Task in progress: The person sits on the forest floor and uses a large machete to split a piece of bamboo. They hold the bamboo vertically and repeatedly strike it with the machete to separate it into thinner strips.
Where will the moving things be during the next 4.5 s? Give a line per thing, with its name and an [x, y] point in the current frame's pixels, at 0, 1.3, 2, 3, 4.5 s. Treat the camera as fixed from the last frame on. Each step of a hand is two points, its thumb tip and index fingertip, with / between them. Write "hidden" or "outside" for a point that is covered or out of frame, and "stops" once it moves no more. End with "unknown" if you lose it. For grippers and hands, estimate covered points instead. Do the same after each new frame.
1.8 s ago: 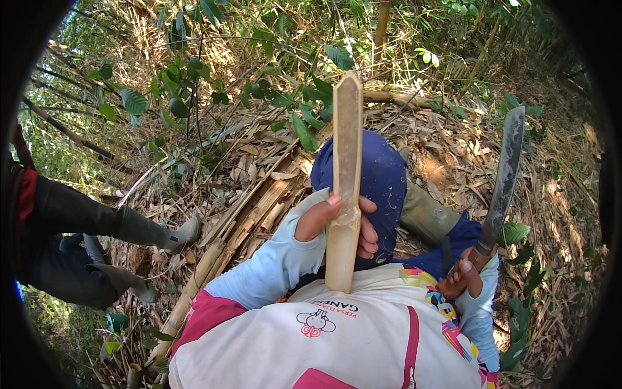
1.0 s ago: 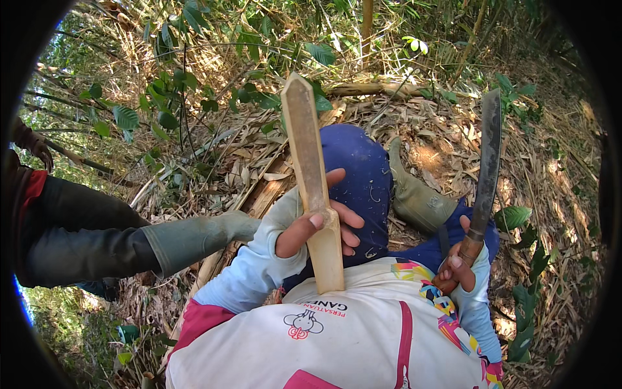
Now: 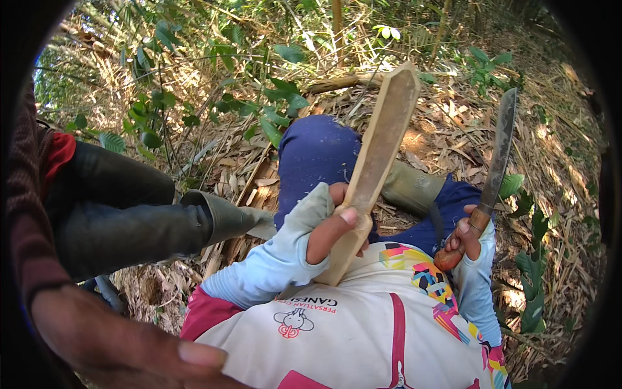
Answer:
carved bamboo piece with pointed tip: [369, 177] [477, 233] [481, 247] [451, 209] [404, 145]
machete with wooden handle: [492, 187] [551, 194] [542, 224] [506, 241] [471, 245]
left hand: [351, 212]/[363, 197] [448, 232]/[451, 237] [461, 226]/[458, 229] [433, 244]/[443, 201] [412, 199]/[408, 161]
right hand: [459, 223]/[466, 207] [510, 220]/[504, 218] [506, 232]/[504, 225] [482, 239]/[481, 240] [472, 233]/[470, 239]

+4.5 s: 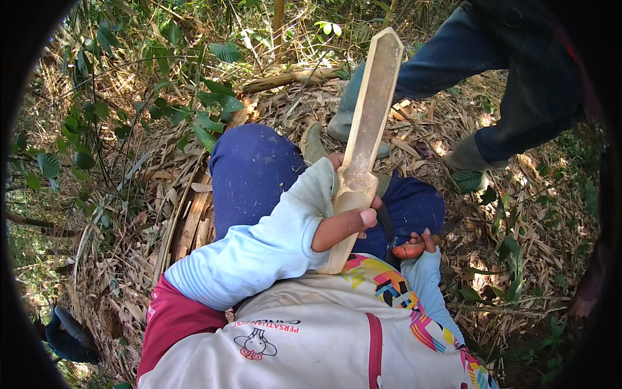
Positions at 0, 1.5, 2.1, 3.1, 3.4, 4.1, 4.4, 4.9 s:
carved bamboo piece with pointed tip: [363, 154] [313, 136] [388, 150] [355, 127] [266, 151] [268, 196] [266, 198] [252, 199]
machete with wooden handle: [428, 240] [354, 116] [434, 136] [439, 117] [354, 102] [274, 181] [252, 224] [244, 230]
left hand: [376, 215]/[366, 170] [342, 178]/[329, 132] [243, 146]/[234, 127] [237, 151]/[223, 108] [289, 194]/[272, 143] [285, 247]/[282, 213] [285, 256]/[289, 233] [277, 262]/[280, 240]
right hand: [428, 229]/[425, 234] [340, 220]/[360, 191] [389, 199]/[403, 182] [367, 206]/[389, 183] [316, 241]/[332, 209] [349, 209]/[347, 187] [334, 207]/[323, 186] [314, 201]/[309, 184]

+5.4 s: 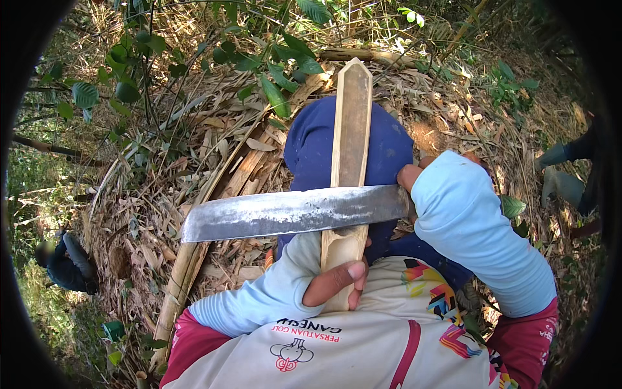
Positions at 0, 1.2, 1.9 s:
right hand: [402, 184]/[411, 187] [414, 218]/[409, 199] [408, 210]/[406, 194]

